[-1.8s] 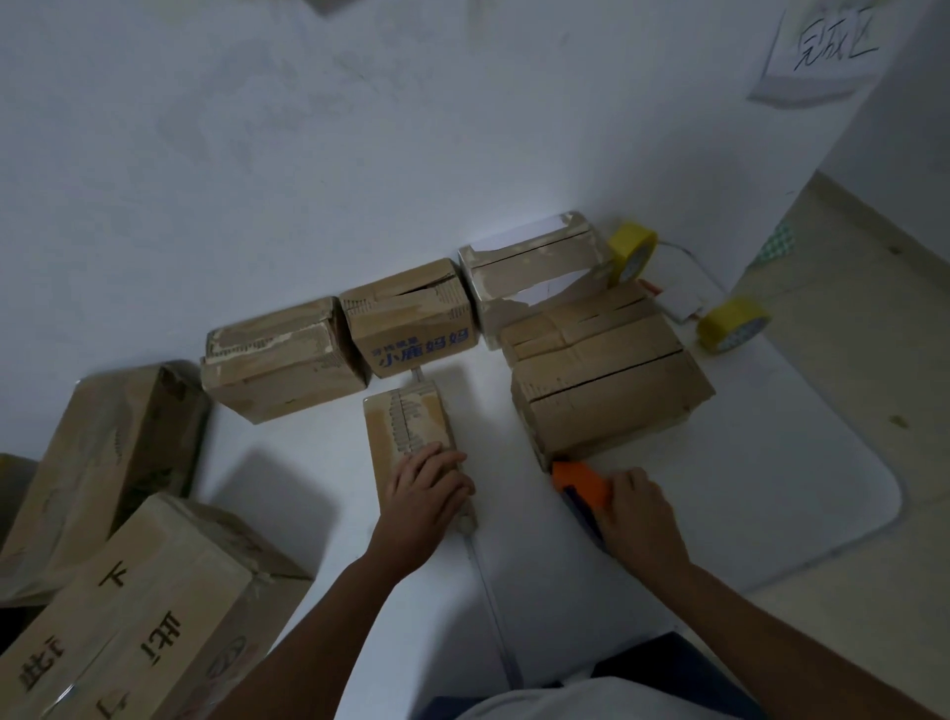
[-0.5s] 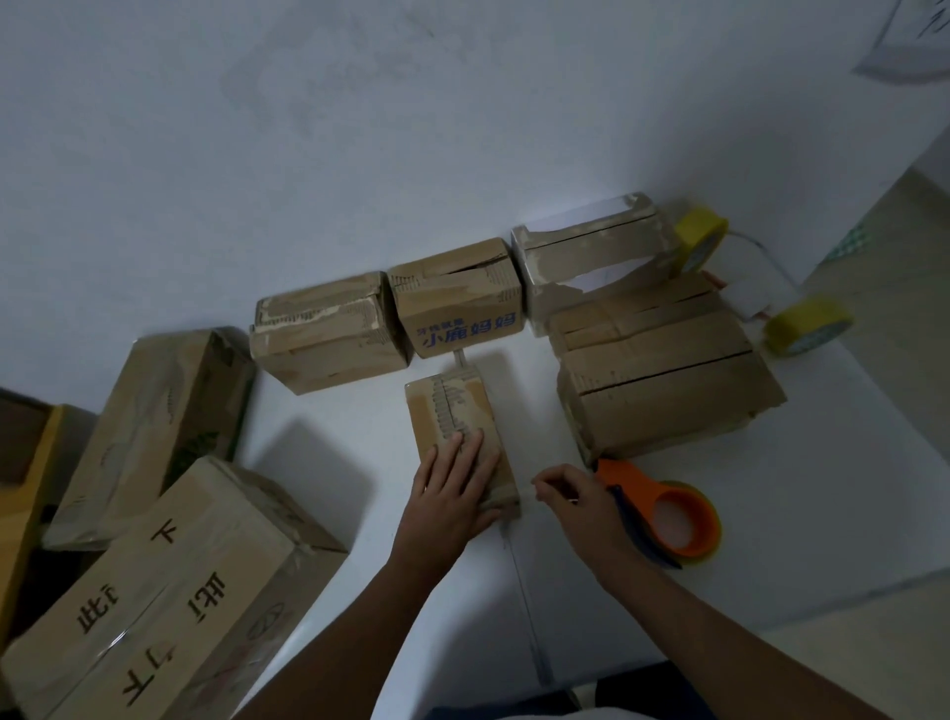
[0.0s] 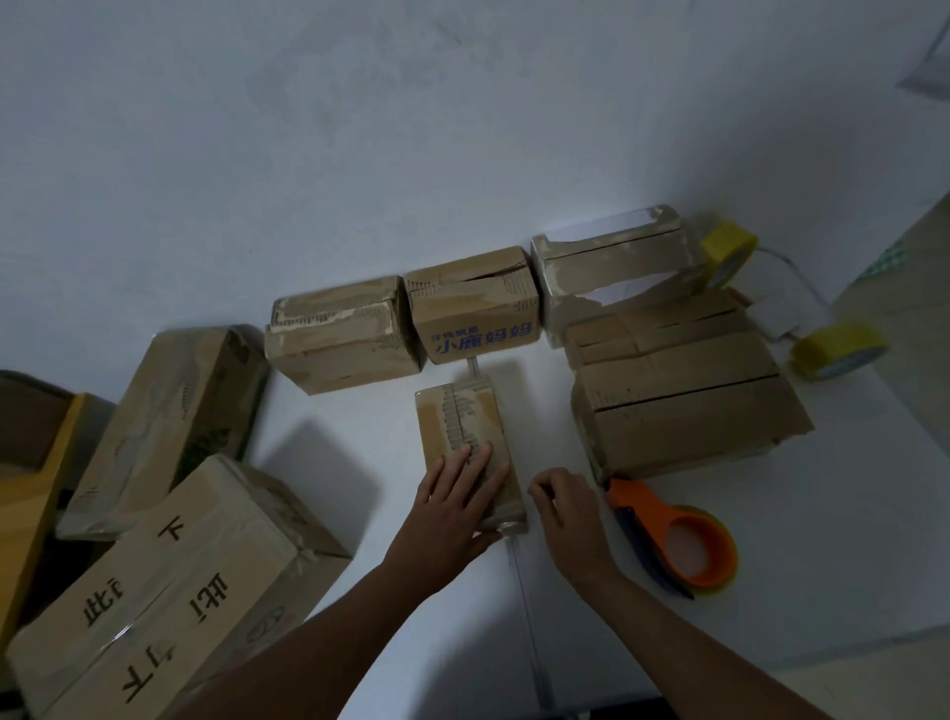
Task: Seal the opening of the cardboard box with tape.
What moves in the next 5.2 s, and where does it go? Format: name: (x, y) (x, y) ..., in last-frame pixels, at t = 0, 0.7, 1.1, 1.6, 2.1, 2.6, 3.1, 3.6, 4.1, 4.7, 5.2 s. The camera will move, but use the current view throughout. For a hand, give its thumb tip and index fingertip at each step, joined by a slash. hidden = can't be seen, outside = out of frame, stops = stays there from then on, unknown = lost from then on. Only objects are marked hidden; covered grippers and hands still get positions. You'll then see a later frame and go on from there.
small cardboard box with printed pattern: (469, 451) (467, 448) (476, 449) (473, 459) (485, 458) (489, 461) (492, 459) (488, 464) (485, 474) (408, 564) (388, 604)
left hand: (502, 534)/(497, 465) (497, 529)/(495, 463) (496, 534)/(503, 467) (426, 434)/(440, 426) (417, 538)/(428, 541) (439, 531)/(446, 530) (409, 529)/(421, 524) (446, 541)/(442, 502) (420, 523)/(417, 484) (438, 596)/(422, 508) (380, 528)/(376, 496)
right hand: (537, 488)/(532, 496) (546, 520)/(537, 495) (509, 530)/(520, 491) (505, 509)/(497, 473) (466, 538)/(467, 484) (466, 542)/(466, 487) (470, 540)/(468, 485) (467, 542)/(465, 484) (485, 470)/(491, 420) (459, 546)/(451, 499) (497, 479)/(487, 450)

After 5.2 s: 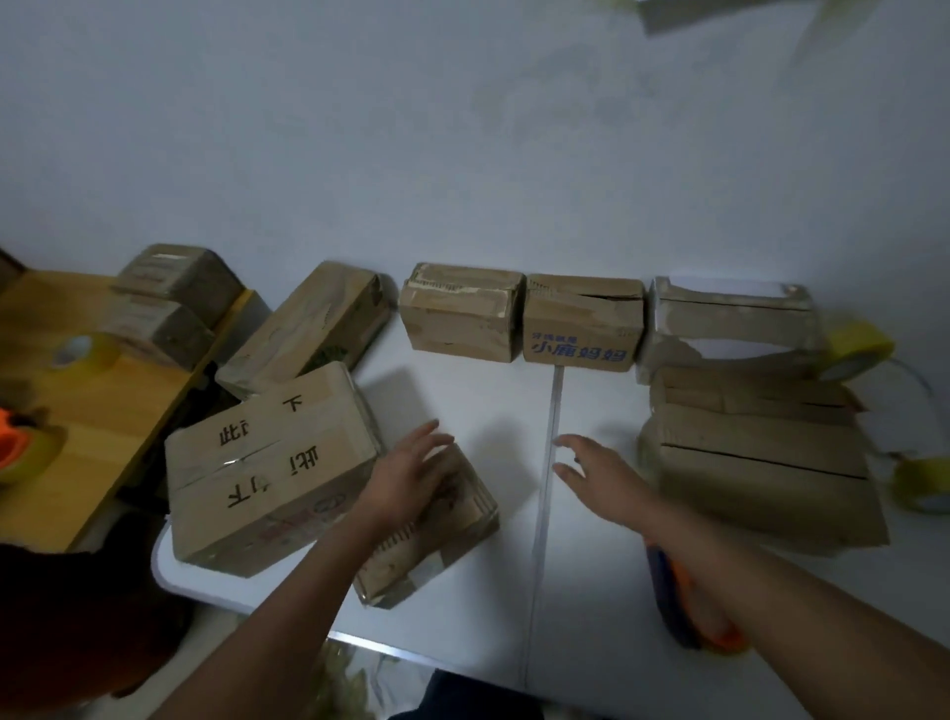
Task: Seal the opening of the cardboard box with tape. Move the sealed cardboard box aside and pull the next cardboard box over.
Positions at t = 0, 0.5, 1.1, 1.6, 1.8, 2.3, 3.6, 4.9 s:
small cardboard box with printed pattern: (427, 527) (426, 506) stops
orange and blue tape dispenser: (692, 606) (692, 606) (692, 606) (692, 606) (692, 606) (695, 578) (690, 571) (586, 372)
small cardboard box with torn seam: (462, 312) (462, 312) (450, 328) (530, 406) stops
left hand: (447, 460)/(451, 436) (408, 331)/(404, 315) (399, 317)/(391, 308) (469, 400)/(459, 376) (502, 406)/(521, 371) (514, 421)/(535, 391) (628, 471)/(679, 458) (446, 355)/(454, 361)
right hand: (554, 462)/(552, 438) (513, 342)/(525, 328) (483, 333)/(499, 330) (593, 457)/(600, 443) (645, 517)/(641, 505) (661, 587)/(684, 605) (702, 598)/(706, 583) (578, 349)/(605, 367)

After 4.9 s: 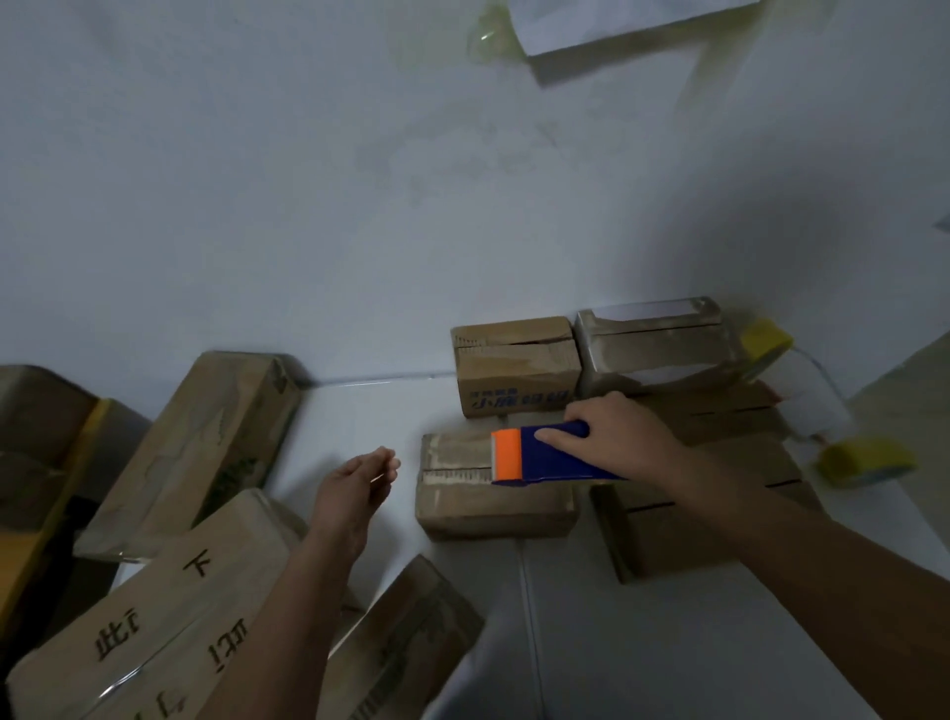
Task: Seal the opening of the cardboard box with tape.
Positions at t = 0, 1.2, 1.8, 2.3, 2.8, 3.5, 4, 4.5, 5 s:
orange and blue tape dispenser: (552, 454) (538, 455) (532, 456) (504, 468) (564, 484) (531, 494) (548, 523) (578, 542) (551, 528)
small cardboard box with torn seam: (494, 485) (494, 485) (500, 483) (470, 486) (470, 474) (432, 458) (437, 451) stops
left hand: (384, 454)/(395, 458) (408, 489)/(407, 490) (478, 508)/(455, 421) (435, 512)/(445, 425) (430, 495)/(448, 410) (432, 452)/(424, 414) (480, 469)/(480, 427) (477, 466)/(471, 422) (506, 473)/(487, 427)
right hand: (537, 429)/(566, 438) (516, 426)/(555, 433) (509, 427)/(550, 433) (484, 439)/(530, 445) (545, 452)/(592, 473) (521, 463)/(562, 492) (540, 492)/(580, 519) (573, 510)/(610, 548) (545, 500)/(556, 498)

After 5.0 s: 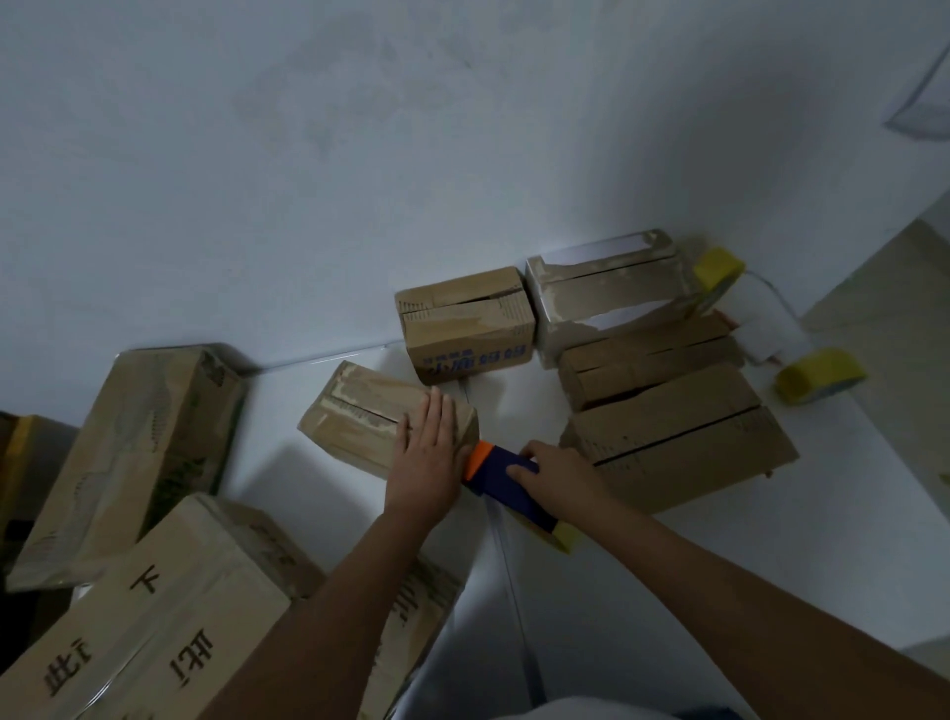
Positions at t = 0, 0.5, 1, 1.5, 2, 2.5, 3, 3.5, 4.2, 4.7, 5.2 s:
orange and blue tape dispenser: (517, 488) (507, 468) (504, 482) (488, 487) (498, 476) (479, 455) (476, 473) (449, 483) (492, 470) (485, 455) (476, 460)
small cardboard box with torn seam: (387, 425) (374, 416) (368, 421) (356, 420) (373, 424) stops
left hand: (467, 439)/(443, 395) (434, 474)/(433, 411) (401, 494)/(391, 428) (347, 500)/(354, 428) (325, 493)/(376, 445) (400, 438)/(420, 443) (411, 457)/(429, 458) (367, 461)/(388, 471) (281, 473)/(293, 487) (317, 479)/(295, 492) (338, 476)/(296, 488)
right hand: (508, 462)/(520, 457) (514, 481)/(513, 459) (430, 483)/(409, 494) (482, 484)/(503, 497) (516, 467)/(514, 475) (514, 417)/(513, 444) (497, 423)/(503, 451) (460, 441)/(473, 455) (474, 447)/(511, 439) (467, 434)/(505, 425) (460, 437)/(504, 429)

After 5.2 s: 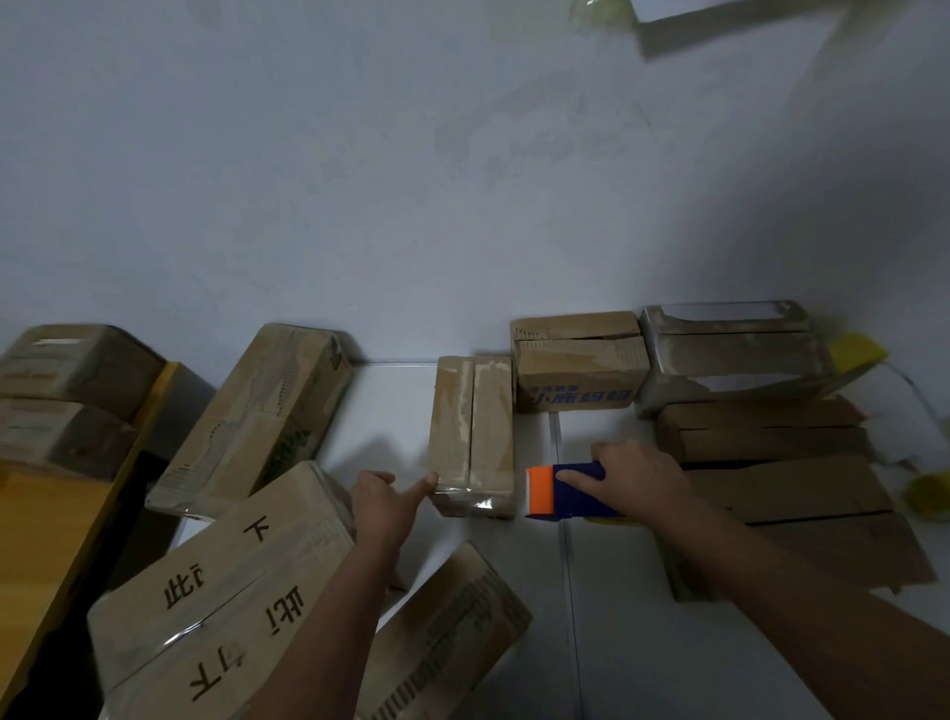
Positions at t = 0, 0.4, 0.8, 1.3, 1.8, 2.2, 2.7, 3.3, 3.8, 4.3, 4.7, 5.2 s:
orange and blue tape dispenser: (574, 493) (569, 494) (566, 494) (563, 501) (591, 503) (573, 494) (574, 453) stops
left hand: (434, 476)/(391, 477) (419, 468)/(393, 482) (374, 456)/(368, 436) (503, 471)/(508, 430) (506, 472)/(508, 434) (507, 469)/(505, 467) (508, 468)/(506, 463) (509, 466)/(501, 452) (490, 497)/(485, 442) stops
right hand: (558, 467)/(601, 469) (551, 470)/(591, 470) (549, 470)/(589, 474) (557, 480)/(595, 484) (580, 483)/(619, 482) (571, 477)/(592, 464) (584, 452)/(598, 432) (526, 474)/(518, 488) (528, 475)/(520, 489) (524, 461)/(525, 477) (505, 465)/(508, 462) (511, 500)/(513, 486)

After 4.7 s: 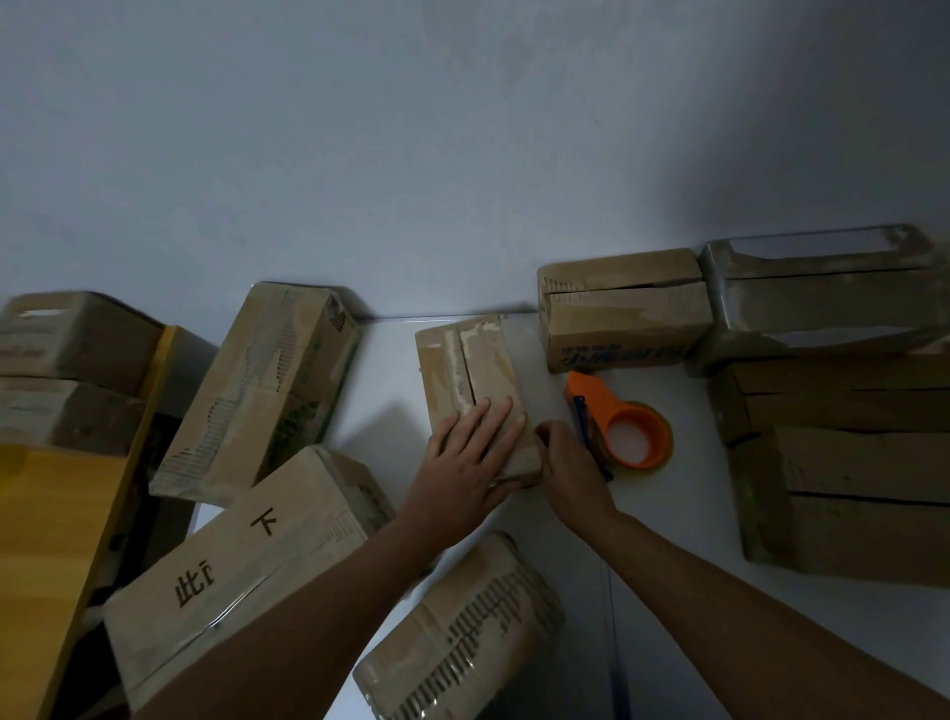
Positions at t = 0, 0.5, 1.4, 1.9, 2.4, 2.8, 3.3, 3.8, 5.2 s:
small cardboard box with torn seam: (477, 399) (478, 401) (492, 399) (514, 400) (512, 403) (513, 400) (514, 399) (516, 402) (448, 418)
left hand: (517, 480)/(513, 418) (517, 480)/(513, 416) (414, 394)/(396, 368) (437, 462)/(448, 461) (453, 467)/(445, 455) (466, 465)/(463, 459) (467, 452)/(467, 443) (464, 490)/(481, 464) (480, 456)/(478, 406)
right hand: (535, 441)/(537, 436) (542, 484)/(544, 468) (520, 457)/(521, 408) (509, 473)/(495, 423) (505, 473)/(490, 421) (505, 472)/(490, 421) (505, 471)/(491, 419) (507, 471)/(492, 420) (512, 407)/(525, 367)

